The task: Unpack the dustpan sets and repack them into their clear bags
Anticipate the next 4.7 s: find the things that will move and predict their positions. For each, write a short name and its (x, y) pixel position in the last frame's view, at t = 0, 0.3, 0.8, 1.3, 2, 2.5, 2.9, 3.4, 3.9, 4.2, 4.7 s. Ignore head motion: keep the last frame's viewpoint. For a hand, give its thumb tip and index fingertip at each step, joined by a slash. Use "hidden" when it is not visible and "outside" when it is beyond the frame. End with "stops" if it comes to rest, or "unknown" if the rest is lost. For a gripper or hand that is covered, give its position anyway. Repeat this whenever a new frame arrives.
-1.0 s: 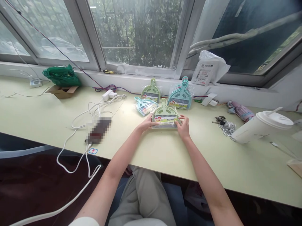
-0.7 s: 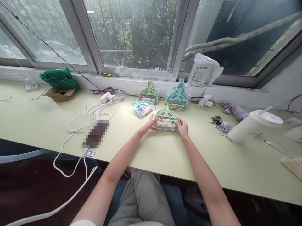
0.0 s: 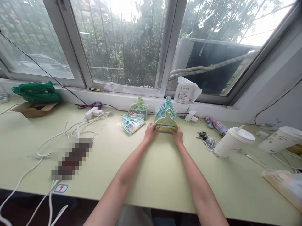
green dustpan set in clear bag: (166, 124) (165, 116) (166, 115) (166, 117) stops
light blue dustpan: (132, 124) (132, 124) (132, 124) (132, 124) (133, 124) (124, 145) (138, 137) (141, 133) (145, 137) (145, 138) (152, 134)
light blue hand brush: (132, 124) (132, 124) (132, 124) (132, 124) (132, 123) (123, 145) (138, 137) (140, 132) (144, 135) (144, 137) (151, 133)
colorful paper label: (135, 127) (135, 127) (135, 127) (135, 127) (137, 126) (127, 152) (139, 146) (144, 140) (149, 142) (150, 141) (156, 138)
clear plastic bag: (132, 125) (132, 125) (132, 125) (132, 125) (133, 125) (125, 146) (140, 138) (142, 134) (145, 138) (135, 136) (119, 124)
left hand: (158, 129)/(157, 126) (159, 121)/(153, 116) (158, 119)/(154, 116) (157, 119)/(156, 117) (136, 133)/(138, 127) (119, 152)/(111, 142) (133, 137)/(134, 136) (134, 134)/(133, 129) (133, 135)/(135, 134) (123, 130)/(125, 131) (130, 131)/(135, 131)
right hand: (172, 129)/(174, 124) (170, 121)/(177, 114) (169, 123)/(171, 114) (168, 122)/(170, 114) (161, 125)/(160, 119) (130, 145)/(133, 136) (145, 142)/(145, 136) (148, 139)/(147, 142) (152, 139)/(155, 137) (153, 138)/(155, 137) (158, 137)/(160, 137)

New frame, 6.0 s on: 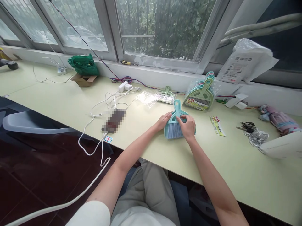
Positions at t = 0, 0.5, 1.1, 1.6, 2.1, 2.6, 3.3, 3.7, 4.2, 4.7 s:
light blue dustpan: (178, 124) (166, 115) (170, 122) (182, 127) (181, 128) (176, 116) (167, 111) (169, 113) (173, 114) (173, 113)
light blue hand brush: (176, 124) (193, 126) (186, 127) (182, 131) (180, 132) (175, 117) (167, 111) (168, 113) (171, 112) (172, 112)
colorful paper label: (217, 126) (217, 126) (217, 126) (217, 126) (217, 126) (221, 128) (184, 119) (182, 114) (175, 117) (177, 116)
left hand: (172, 114)/(177, 113) (156, 110)/(157, 111) (161, 116)/(161, 117) (167, 120)/(172, 118) (169, 120)/(174, 119) (172, 117)/(172, 112) (164, 111)/(161, 108) (167, 112)/(165, 108) (170, 117)/(169, 111) (170, 119)/(170, 111)
right hand: (177, 116)/(179, 118) (192, 119)/(195, 121) (184, 120)/(186, 120) (176, 122)/(177, 122) (175, 123)/(175, 123) (206, 119)/(208, 114) (186, 121)/(186, 119) (187, 114)/(186, 109) (173, 121)/(173, 112) (178, 117)/(183, 113)

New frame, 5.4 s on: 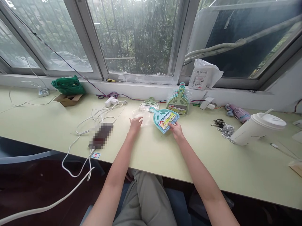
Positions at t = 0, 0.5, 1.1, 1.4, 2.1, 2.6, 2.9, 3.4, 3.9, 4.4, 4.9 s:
light blue dustpan: (165, 119) (167, 119) (158, 126) (162, 122) (160, 120) (158, 118) (161, 116) (165, 115) (166, 113) (164, 113) (149, 122)
light blue hand brush: (164, 118) (165, 118) (157, 125) (160, 121) (159, 119) (156, 116) (161, 115) (164, 113) (165, 112) (163, 111) (147, 120)
colorful paper label: (168, 121) (170, 120) (161, 125) (166, 123) (162, 121) (161, 120) (165, 119) (167, 118) (167, 117) (166, 117) (154, 125)
clear plastic bag: (141, 116) (142, 127) (137, 119) (135, 116) (150, 108) (150, 109) (160, 114) (164, 114) (165, 113) (164, 113) (149, 122)
left hand: (141, 121)/(142, 119) (152, 128)/(157, 127) (138, 125)/(141, 123) (136, 124)/(140, 120) (146, 122)/(153, 116) (146, 113)/(147, 112) (157, 120)/(159, 119) (160, 122)/(162, 119) (155, 118)/(160, 116) (157, 118)/(160, 115) (144, 114)/(153, 116)
right hand: (168, 123)/(170, 120) (169, 122)/(172, 119) (163, 127)/(164, 124) (165, 124)/(168, 122) (162, 123)/(164, 122) (162, 122)/(163, 120) (164, 121)/(166, 120) (166, 120)/(169, 119) (167, 119)/(169, 118) (166, 120)/(168, 118) (155, 126)/(154, 124)

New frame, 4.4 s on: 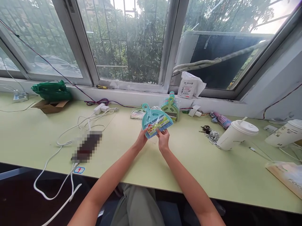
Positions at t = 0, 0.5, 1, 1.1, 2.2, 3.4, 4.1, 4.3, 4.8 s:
light blue dustpan: (156, 121) (141, 130) (142, 128) (150, 124) (154, 122) (154, 124) (144, 123) (144, 123) (149, 129)
light blue hand brush: (155, 119) (139, 128) (140, 127) (148, 122) (153, 121) (153, 123) (143, 122) (143, 121) (148, 128)
colorful paper label: (158, 125) (145, 133) (147, 132) (152, 128) (156, 127) (156, 128) (145, 127) (145, 126) (150, 132)
clear plastic bag: (156, 122) (141, 131) (142, 129) (150, 124) (154, 124) (154, 126) (144, 124) (144, 124) (149, 130)
left hand: (149, 127)/(151, 123) (135, 122)/(145, 124) (138, 124)/(147, 127) (136, 122)/(145, 123) (143, 123)/(145, 124) (150, 130)/(149, 128) (138, 127)/(137, 124) (137, 128)/(137, 125) (144, 134)/(143, 133)
right hand: (157, 128)/(160, 126) (147, 135)/(146, 132) (147, 134)/(147, 131) (153, 130)/(153, 129) (156, 129)/(157, 127) (156, 129)/(156, 129) (159, 133)/(156, 129) (160, 132)/(157, 128) (161, 130)/(160, 130)

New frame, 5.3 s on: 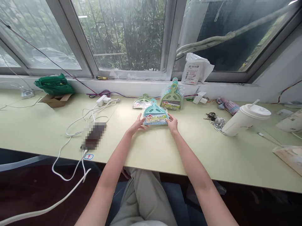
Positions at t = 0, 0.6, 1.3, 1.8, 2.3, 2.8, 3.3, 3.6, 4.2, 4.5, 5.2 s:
light blue dustpan: (155, 115) (158, 113) (170, 102) (170, 97) (170, 98) stops
light blue hand brush: (155, 114) (158, 112) (170, 102) (170, 97) (170, 98) stops
colorful paper label: (156, 118) (158, 118) (169, 105) (168, 100) (169, 99) (172, 106) stops
clear plastic bag: (155, 116) (158, 113) (170, 103) (170, 98) (170, 98) (172, 100) stops
green dustpan: (143, 103) (143, 103) (143, 103) (143, 103) (143, 103) (142, 102) (141, 131) (150, 125) (150, 113) (154, 115) (166, 113)
green hand brush with gray bristles: (143, 103) (143, 103) (143, 103) (143, 103) (143, 103) (142, 103) (142, 129) (151, 123) (150, 112) (154, 114) (166, 111)
colorful paper label: (141, 105) (141, 105) (141, 105) (141, 105) (141, 105) (142, 106) (141, 136) (150, 130) (153, 118) (158, 119) (169, 116)
clear plastic bag: (143, 103) (143, 103) (143, 103) (143, 103) (143, 103) (142, 102) (141, 132) (150, 126) (150, 115) (151, 115) (128, 107)
right hand: (165, 119)/(167, 114) (168, 119)/(169, 114) (182, 111)/(182, 106) (177, 104)/(184, 98) (174, 103)/(186, 98) (170, 118)/(168, 111) (150, 126)/(154, 118) (161, 119)/(167, 111) (157, 120)/(155, 124) (159, 120)/(160, 121) (171, 118)/(173, 116)

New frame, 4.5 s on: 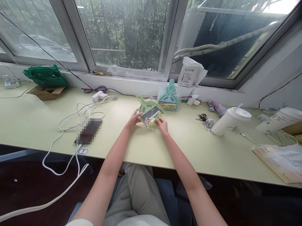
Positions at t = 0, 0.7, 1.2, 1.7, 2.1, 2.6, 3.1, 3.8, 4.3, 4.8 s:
green dustpan: (151, 112) (163, 111) (152, 116) (151, 118) (157, 124) (139, 114) (139, 120) (159, 125) (161, 126) (161, 127)
green hand brush with gray bristles: (151, 112) (162, 110) (151, 115) (150, 119) (154, 124) (163, 121) (172, 128) (161, 130) (163, 127) (164, 127)
colorful paper label: (154, 117) (165, 115) (155, 120) (198, 125) stops
clear plastic bag: (149, 112) (126, 104) (115, 107) stops
left hand: (143, 113)/(143, 109) (116, 110)/(119, 109) (145, 113)/(147, 114) (144, 113)/(145, 113) (151, 115)/(155, 117) (132, 110)/(133, 109) (132, 111)/(127, 107) (150, 122)/(149, 125) (149, 124)/(153, 123) (150, 122)/(154, 123)
right hand: (156, 118)/(156, 119) (166, 117)/(169, 115) (158, 119)/(159, 117) (177, 115)/(171, 119) (157, 117)/(158, 119) (168, 112)/(168, 114) (171, 120)/(175, 121) (159, 121)/(159, 121) (155, 124)/(155, 121) (156, 125)/(155, 122)

